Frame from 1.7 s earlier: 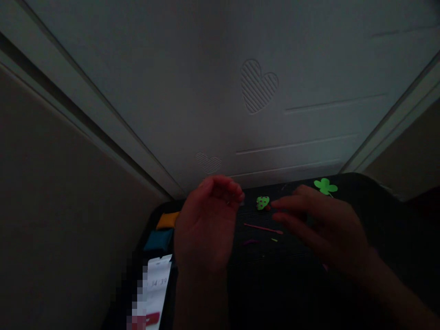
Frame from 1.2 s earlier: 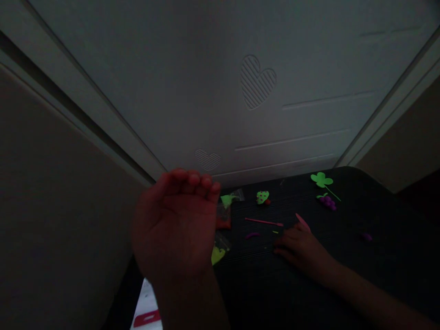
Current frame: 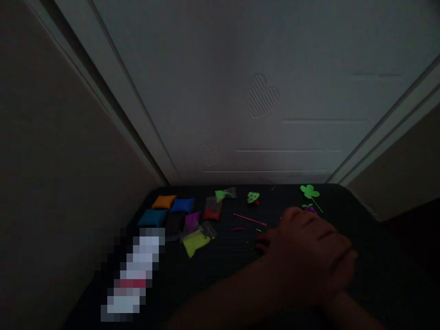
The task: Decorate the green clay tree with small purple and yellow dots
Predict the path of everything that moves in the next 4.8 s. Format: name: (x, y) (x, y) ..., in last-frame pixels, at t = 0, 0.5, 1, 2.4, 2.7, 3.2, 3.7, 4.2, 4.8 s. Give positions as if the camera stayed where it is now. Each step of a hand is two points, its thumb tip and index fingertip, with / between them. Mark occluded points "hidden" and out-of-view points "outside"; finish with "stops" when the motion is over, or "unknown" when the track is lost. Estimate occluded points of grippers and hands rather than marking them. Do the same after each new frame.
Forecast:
small yellow clay strip: (258, 230) (258, 230) (258, 230) (269, 231) (272, 233) stops

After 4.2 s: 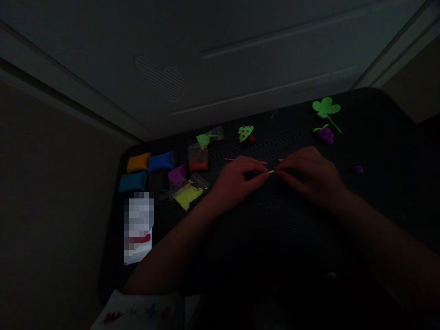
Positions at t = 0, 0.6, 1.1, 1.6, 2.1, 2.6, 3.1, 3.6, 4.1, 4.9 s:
left hand: (268, 176)/(270, 174) (269, 176)/(271, 175) (269, 176)/(271, 174) (269, 176)/(271, 174) (270, 176)/(271, 173) (232, 152)/(227, 136) (228, 151)/(226, 140) stops

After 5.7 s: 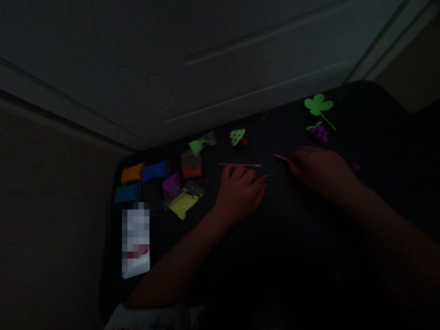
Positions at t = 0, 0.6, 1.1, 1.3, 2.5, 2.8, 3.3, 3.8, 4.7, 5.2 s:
small yellow clay strip: (265, 176) (266, 177) hidden hidden (265, 180) (264, 179) (265, 179) (265, 178) (251, 171) (250, 171)
pink plastic clay knife: (283, 159) (269, 174) (267, 177) (266, 176) (272, 158) stops
left hand: (265, 187)/(268, 179) (266, 189)/(268, 181) (266, 189)/(268, 180) (266, 189)/(268, 180) (265, 187)/(262, 185) (265, 185)/(262, 185) (265, 185)/(263, 182) (267, 182)/(264, 181) (249, 173)/(250, 171) (248, 172)/(248, 169)
right hand: (289, 163)/(295, 165) (277, 177)/(280, 175) (276, 182)/(280, 182) (276, 184)/(276, 182) (271, 176)/(265, 174) (271, 174)/(266, 174) (278, 166)/(273, 161) stops

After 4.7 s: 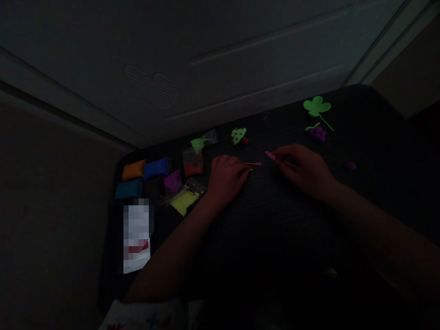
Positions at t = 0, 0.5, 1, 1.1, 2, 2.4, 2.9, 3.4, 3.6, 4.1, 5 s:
right hand: (279, 164)/(273, 155) (279, 165)/(274, 156) (278, 165)/(275, 157) (278, 165)/(274, 156) (280, 164)/(273, 157) (279, 165)/(273, 157) (276, 170)/(272, 163) (275, 174)/(276, 169) (275, 173)/(275, 167) (275, 174)/(275, 168) (273, 176)/(277, 171)

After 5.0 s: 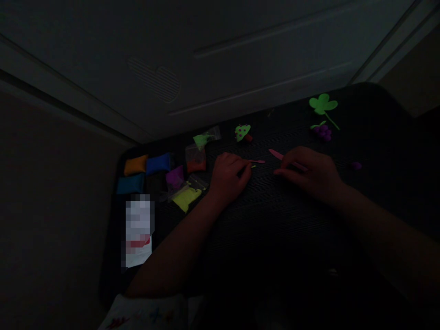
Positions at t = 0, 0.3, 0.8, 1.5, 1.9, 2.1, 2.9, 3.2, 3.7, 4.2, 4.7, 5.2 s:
right hand: (277, 174)/(281, 168) (279, 171)/(279, 167) (278, 172)/(282, 168) (278, 171)/(277, 168) (276, 175)/(280, 170) (278, 172)/(276, 169) (277, 176)/(281, 174) (276, 177)/(279, 175) (275, 180)/(276, 177) (275, 180)/(276, 178) (276, 177)/(271, 174) (275, 180)/(280, 177)

